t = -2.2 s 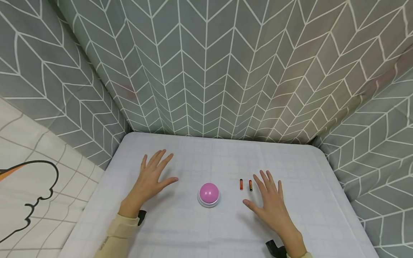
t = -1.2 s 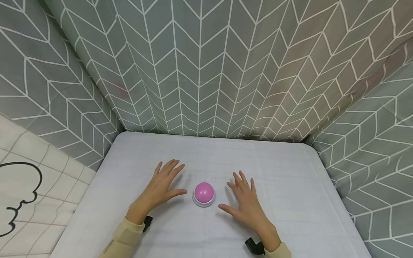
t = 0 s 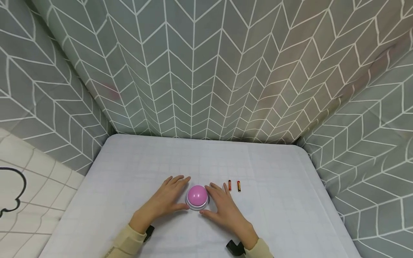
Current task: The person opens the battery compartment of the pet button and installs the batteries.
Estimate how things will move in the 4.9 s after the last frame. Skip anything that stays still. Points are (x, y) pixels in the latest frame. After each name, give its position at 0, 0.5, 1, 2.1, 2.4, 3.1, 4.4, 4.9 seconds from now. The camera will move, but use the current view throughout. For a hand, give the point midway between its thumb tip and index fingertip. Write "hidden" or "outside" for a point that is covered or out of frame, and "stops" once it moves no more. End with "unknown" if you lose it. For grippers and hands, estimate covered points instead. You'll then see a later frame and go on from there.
left hand: (187, 195) (190, 200) (191, 200) (191, 203) (190, 204) (193, 202) (194, 200) (194, 196)

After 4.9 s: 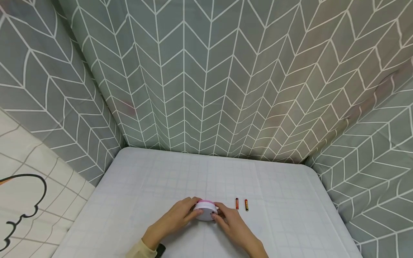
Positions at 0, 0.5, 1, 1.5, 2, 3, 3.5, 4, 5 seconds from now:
right hand: (209, 213) (209, 209) (211, 205) (212, 204) (207, 210) (206, 214) (208, 218) (209, 220) (208, 221)

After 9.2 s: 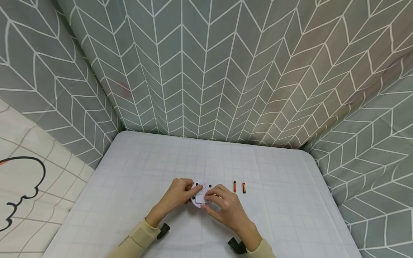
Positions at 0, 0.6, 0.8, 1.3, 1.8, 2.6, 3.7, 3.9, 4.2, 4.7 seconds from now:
white battery compartment cover: (201, 199) (201, 200) (201, 200) (201, 201) (206, 202) (225, 205) stops
right hand: (202, 205) (201, 207) (201, 207) (200, 206) (205, 207) (224, 209) (231, 201) (233, 193) (235, 188) (233, 188)

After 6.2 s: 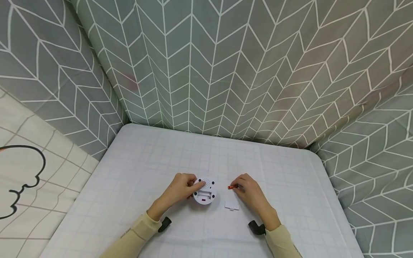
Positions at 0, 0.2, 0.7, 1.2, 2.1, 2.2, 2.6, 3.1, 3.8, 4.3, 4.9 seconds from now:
orange and black battery: (233, 187) (232, 187) (229, 188) (223, 191) (214, 194) (214, 194) (211, 194) (207, 195) stops
right hand: (232, 190) (231, 190) (227, 192) (221, 195) (212, 198) (212, 197) (209, 198) (205, 198) (211, 194) (213, 191) (212, 189)

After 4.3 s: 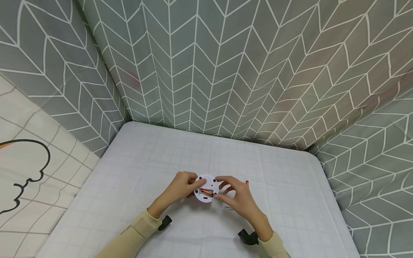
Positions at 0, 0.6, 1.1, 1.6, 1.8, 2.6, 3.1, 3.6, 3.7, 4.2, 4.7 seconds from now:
right hand: (214, 190) (213, 188) (212, 188) (212, 188) (212, 188) (211, 188) (213, 189) (219, 187) (221, 187) (231, 186) (241, 186)

